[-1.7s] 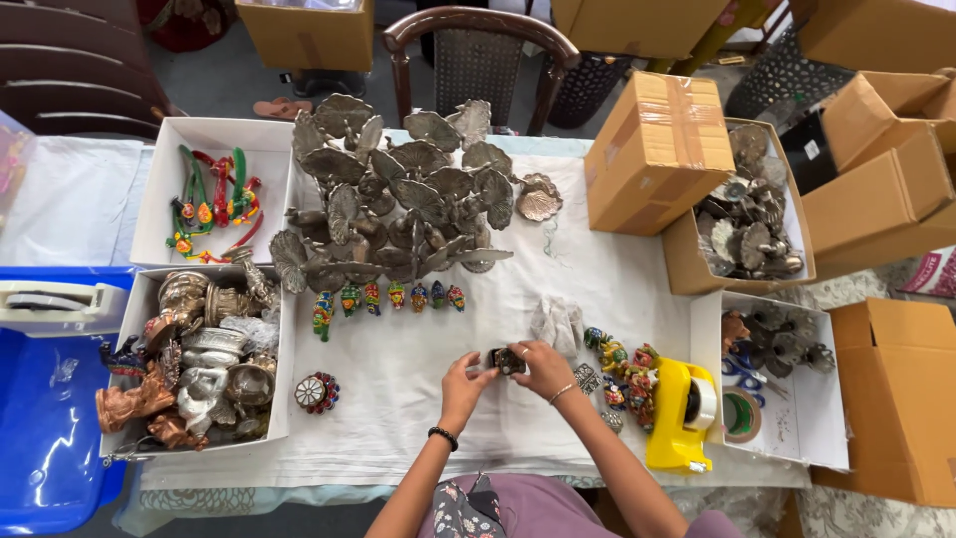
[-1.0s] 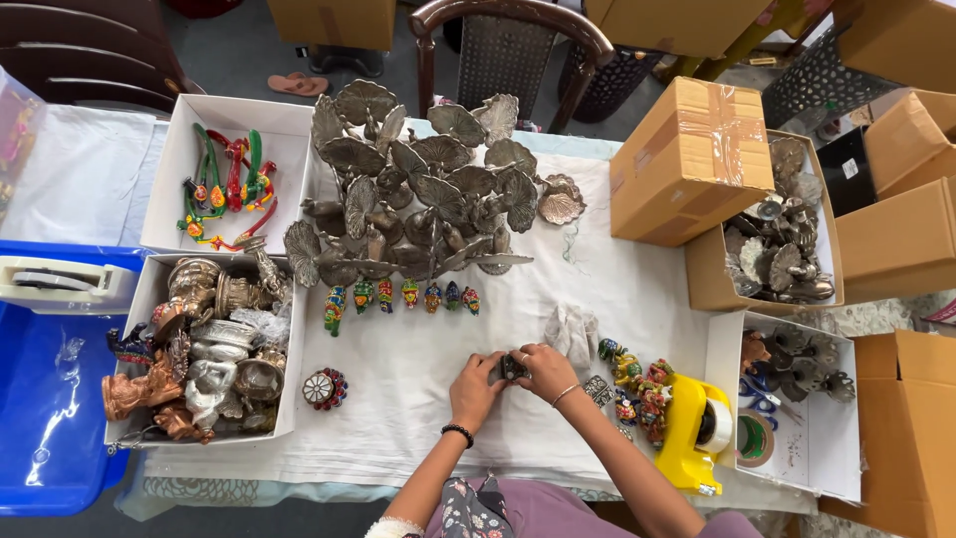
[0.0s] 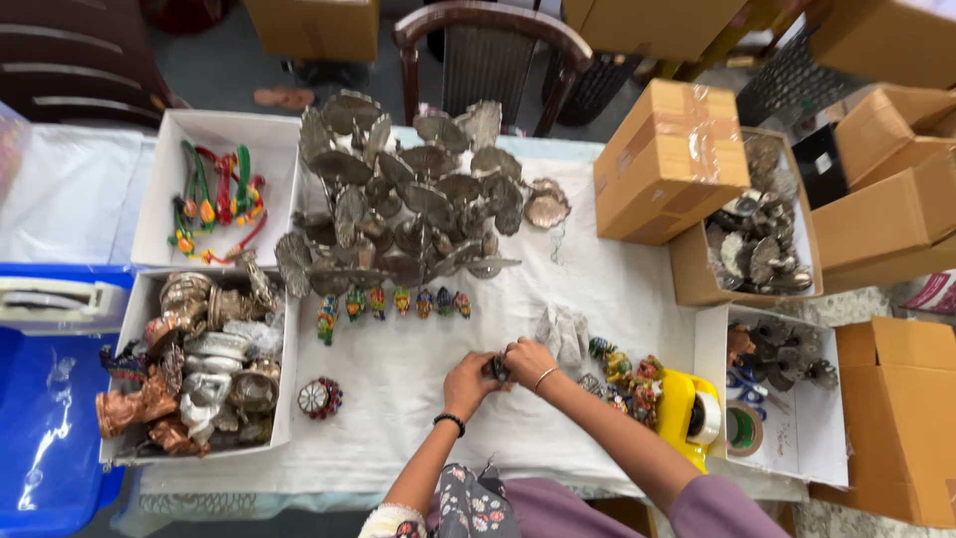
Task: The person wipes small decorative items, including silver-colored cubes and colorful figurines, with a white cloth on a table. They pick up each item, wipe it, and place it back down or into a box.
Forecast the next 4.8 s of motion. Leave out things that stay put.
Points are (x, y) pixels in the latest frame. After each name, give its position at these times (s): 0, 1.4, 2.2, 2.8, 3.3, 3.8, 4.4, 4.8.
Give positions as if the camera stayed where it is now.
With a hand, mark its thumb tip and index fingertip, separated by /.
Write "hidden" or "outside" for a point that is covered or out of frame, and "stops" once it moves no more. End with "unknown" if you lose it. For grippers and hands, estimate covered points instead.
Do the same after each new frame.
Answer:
ornate silver trinket box: (497, 368) hidden (464, 377) (320, 341) (314, 347) (312, 373) (318, 361) (326, 361)
round red beaded ornament: (318, 398) (318, 398) (371, 442) (389, 456) (393, 455) (383, 455) (393, 456) (405, 412)
left hand: (507, 386)/(497, 353) (402, 396)/(393, 377) (384, 446)/(366, 424) (405, 457)/(381, 440) (408, 456)/(387, 441) (408, 440)/(387, 430) (412, 450)/(391, 438) (427, 431)/(391, 403)
right hand: (513, 373)/(510, 359) (500, 337)/(512, 303) (446, 400)/(459, 375) (356, 347)/(344, 322) (325, 368)/(315, 325) (326, 380)/(310, 364) (331, 378)/(315, 372) (399, 423)/(391, 397)

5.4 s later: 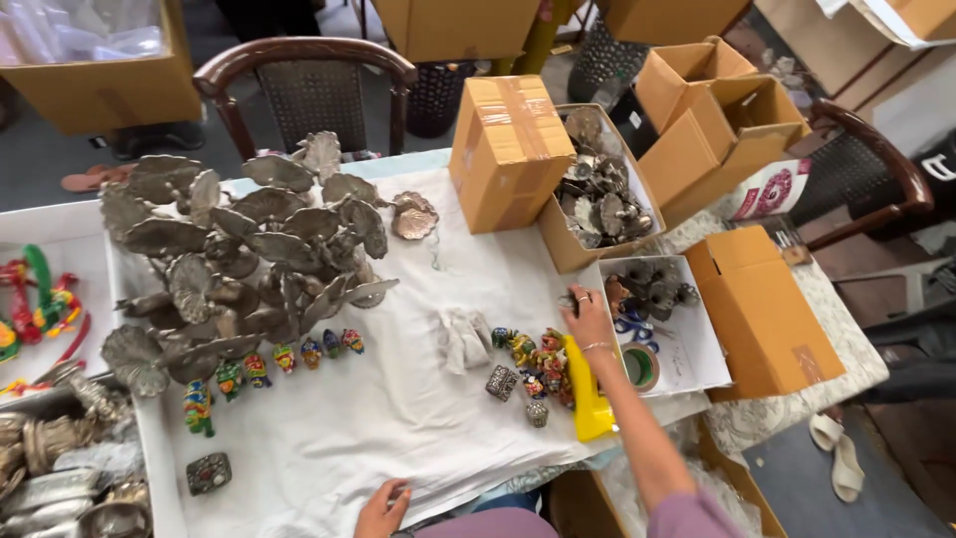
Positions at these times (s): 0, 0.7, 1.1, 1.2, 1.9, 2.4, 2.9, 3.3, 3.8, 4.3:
round red beaded ornament: (572, 302) (592, 323) stops
white wiping cloth: (465, 338) (478, 353) (523, 374) (540, 370) (474, 402) (479, 412) (488, 418) (495, 422) (488, 418) (483, 414)
ornate silver trinket box: (500, 383) (500, 383) (489, 393) (488, 395) (467, 416) (456, 394) (448, 394) (458, 390) stops
left hand: (410, 490)/(404, 477) (495, 438)/(477, 410) (508, 401)/(493, 392) (505, 388)/(498, 381) (450, 397)/(466, 391) (420, 383)/(449, 382) (413, 383)/(442, 378) (444, 396)/(442, 380) (443, 398)/(432, 390) (428, 392)/(437, 381)
right hand: (558, 315)/(566, 295) (445, 361)/(437, 350) (559, 361)/(558, 348) (572, 359)/(572, 346) (480, 385)/(477, 382) (471, 375)/(453, 372) (474, 366)/(461, 362) (480, 367)/(463, 364) (461, 400)/(458, 371) (459, 404)/(457, 366)

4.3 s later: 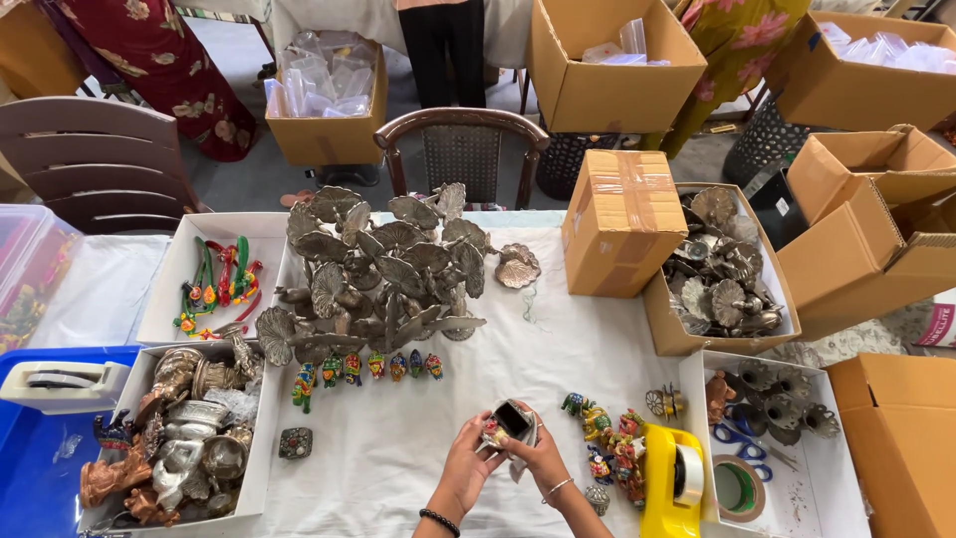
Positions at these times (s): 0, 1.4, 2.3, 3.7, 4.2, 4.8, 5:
white wiping cloth: (520, 456) (510, 465) (574, 433) (529, 461) (528, 455) (533, 435) (508, 406)
ornate silver trinket box: (508, 423) (496, 426) (482, 425) (482, 425) (491, 418) (475, 422) (497, 418)
blue-green elephant figurine: (574, 403) (574, 403) (557, 399) (498, 411) (497, 409) (480, 404) hidden
left hand: (477, 420)/(491, 413) (479, 435)/(482, 417) (466, 421)/(488, 420) (496, 428)/(487, 405) (508, 425)/(497, 395) (463, 399)/(476, 394) (484, 397)/(495, 396)
right hand: (503, 440)/(512, 404) (500, 437)/(497, 410) (561, 404)/(569, 395) (510, 431)/(507, 411) (514, 428)/(512, 405) (541, 402)/(533, 388) (504, 421)/(511, 388)

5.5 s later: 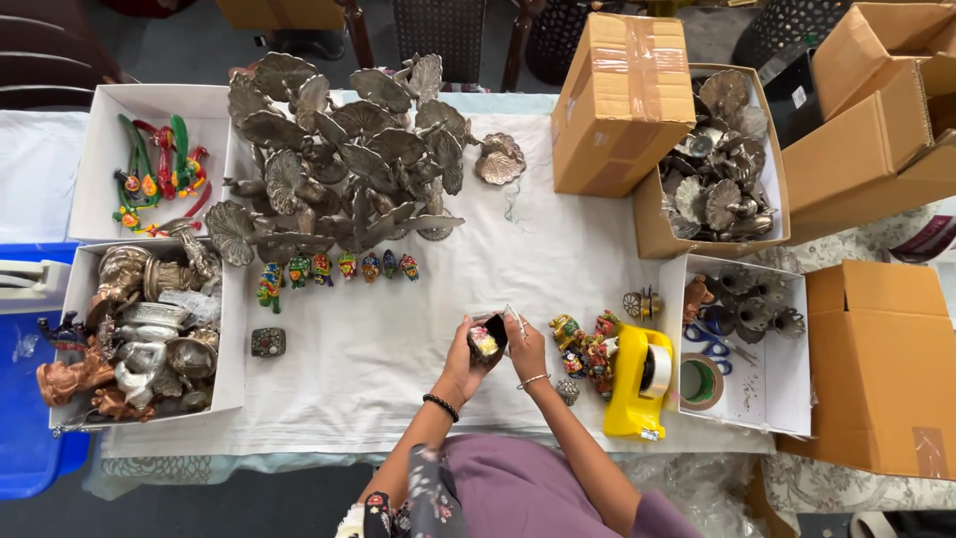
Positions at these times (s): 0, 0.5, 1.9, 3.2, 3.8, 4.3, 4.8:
white wiping cloth: (514, 317) (518, 297) (510, 296) stops
ornate silver trinket box: (485, 338) (476, 342) (468, 357) (460, 336) (465, 332) (420, 334) (474, 351)
blue-green elephant figurine: hidden hidden hidden (457, 337) (461, 336) (480, 355) hidden
small pink and yellow wrapper: (482, 341) (472, 345) (502, 374) (493, 352) hidden hidden hidden
left hand: (463, 317)/(487, 321) (458, 318)/(472, 321) (462, 332)/(477, 315) (449, 321)/(466, 302) (449, 319)/(465, 300) (402, 317)/(422, 309) (462, 326)/(477, 325)
right hand: (508, 317)/(496, 316) (480, 350)/(489, 324) (491, 347)/(483, 344) (483, 328)/(474, 331) (476, 349)/(478, 333) (496, 353)/(494, 348) (487, 322)/(468, 320)

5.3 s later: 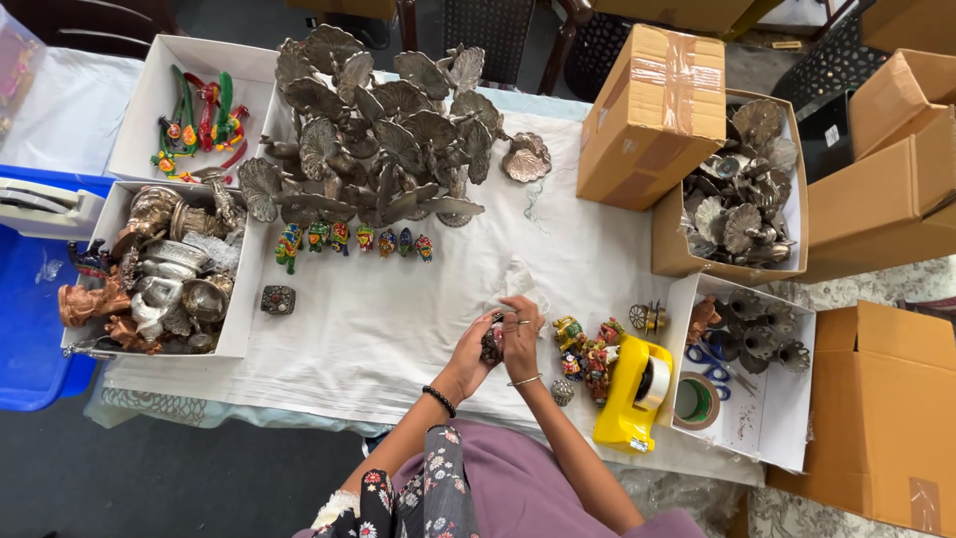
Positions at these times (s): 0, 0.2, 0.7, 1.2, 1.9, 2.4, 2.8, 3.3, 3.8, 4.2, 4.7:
ornate silver trinket box: (490, 342) (491, 338) (487, 337) (484, 324) (499, 335) (511, 333) (513, 337) (512, 327) (518, 334) (503, 339) (504, 333)
small pink and yellow wrapper: hidden hidden hidden (485, 329) hidden hidden hidden (509, 338) (513, 348) hidden hidden
left hand: (486, 318)/(501, 308) (484, 315)/(501, 306) (478, 321)/(493, 309) (476, 315)/(488, 294) (496, 348)/(500, 340) (502, 349)/(509, 342) (499, 344)/(509, 335) (498, 335)/(494, 327) (502, 342)/(503, 340) (497, 346)/(502, 331) (501, 355)/(498, 308)
right hand: (508, 311)/(500, 303) (507, 313)/(514, 316) (485, 347)/(486, 340) (497, 335)/(509, 312) (505, 342)/(509, 329) (517, 349)/(518, 338) (517, 343)/(522, 336) (519, 335)/(519, 329) (522, 344)/(526, 332) (517, 352)/(517, 328) (512, 355)/(518, 317)

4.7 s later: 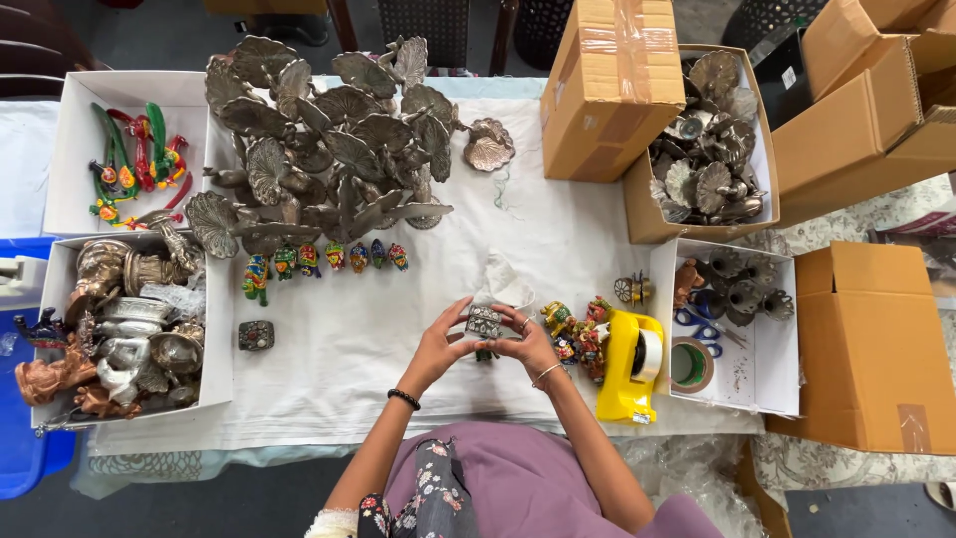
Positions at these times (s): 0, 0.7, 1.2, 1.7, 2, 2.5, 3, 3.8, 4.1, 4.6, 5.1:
ornate silver trinket box: (481, 323) (486, 325) (466, 329) (465, 337) (472, 336) (476, 330) (454, 327) (457, 313) (456, 313) (435, 335) (433, 323)
left hand: (482, 346)/(472, 298) (483, 336)/(479, 304) (452, 317)/(466, 312) (454, 321)/(467, 308) (464, 322)/(470, 308) (460, 325)/(469, 309) (437, 317)/(455, 306) (468, 305)/(460, 303) (467, 315)/(465, 308) (438, 308)/(441, 297) (413, 301)/(435, 297)
right hand: (492, 344)/(494, 305) (486, 342)/(494, 307) (561, 286)/(540, 269) (503, 314)/(480, 320) (499, 314)/(479, 319) (478, 333)/(478, 303) (467, 345)/(466, 320) (485, 313)/(485, 308) (544, 251)/(542, 252) (661, 73)/(663, 75) (512, 273)/(512, 252)

